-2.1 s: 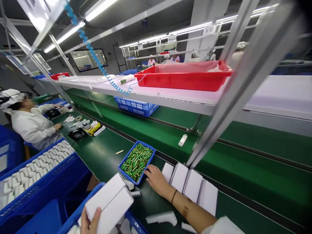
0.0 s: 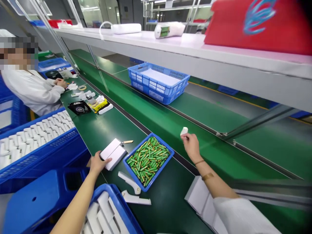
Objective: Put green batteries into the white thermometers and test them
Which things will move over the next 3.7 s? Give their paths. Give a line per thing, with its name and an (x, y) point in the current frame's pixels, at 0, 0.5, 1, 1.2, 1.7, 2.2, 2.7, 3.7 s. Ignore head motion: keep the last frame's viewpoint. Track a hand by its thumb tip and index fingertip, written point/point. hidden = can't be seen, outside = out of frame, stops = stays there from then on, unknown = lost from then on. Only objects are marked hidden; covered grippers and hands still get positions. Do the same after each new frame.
white thermometer: (184, 132) (116, 214) outside outside hidden hidden hidden outside
left hand: (110, 156)/(101, 149) (125, 203)/(123, 194) outside outside unknown
right hand: (184, 137)/(181, 137) (152, 163)/(150, 163) (148, 159)/(149, 155) (159, 178)/(156, 172) unknown

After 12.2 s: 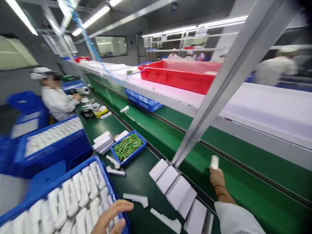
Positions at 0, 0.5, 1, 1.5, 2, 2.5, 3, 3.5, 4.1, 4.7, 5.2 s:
white thermometer: (214, 164) (171, 178) (105, 198) (106, 203) (106, 206) (117, 204) (126, 213) (131, 210) (139, 208) (143, 207) (141, 216)
pair of green batteries: hidden hidden hidden hidden (114, 175) (116, 200) outside outside (139, 227) hidden hidden

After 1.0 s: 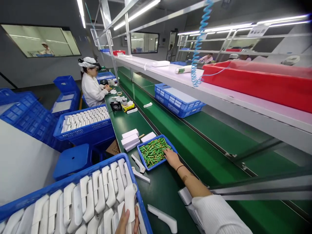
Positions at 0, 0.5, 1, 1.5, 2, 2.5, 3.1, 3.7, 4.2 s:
white thermometer: (130, 205) (131, 211) (135, 219) (150, 224) outside outside outside outside outside
pair of green batteries: hidden hidden (160, 195) outside outside outside outside hidden hidden
left hand: (134, 202)/(138, 208) (123, 205)/(130, 194) (125, 216)/(125, 192) outside/(141, 210) outside/(157, 217) outside/(168, 227) outside/(173, 222) outside outside
right hand: (163, 155)/(163, 153) (161, 154)/(162, 152) (160, 185)/(157, 181) outside outside outside outside outside outside

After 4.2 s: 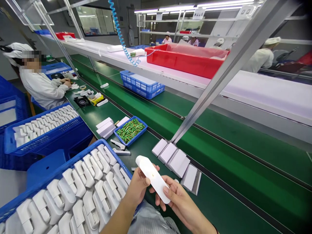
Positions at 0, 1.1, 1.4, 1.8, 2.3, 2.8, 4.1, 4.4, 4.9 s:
white thermometer: (153, 178) (223, 166) hidden hidden hidden hidden hidden hidden hidden
right hand: (164, 185)/(155, 184) (224, 173)/(225, 166) unknown

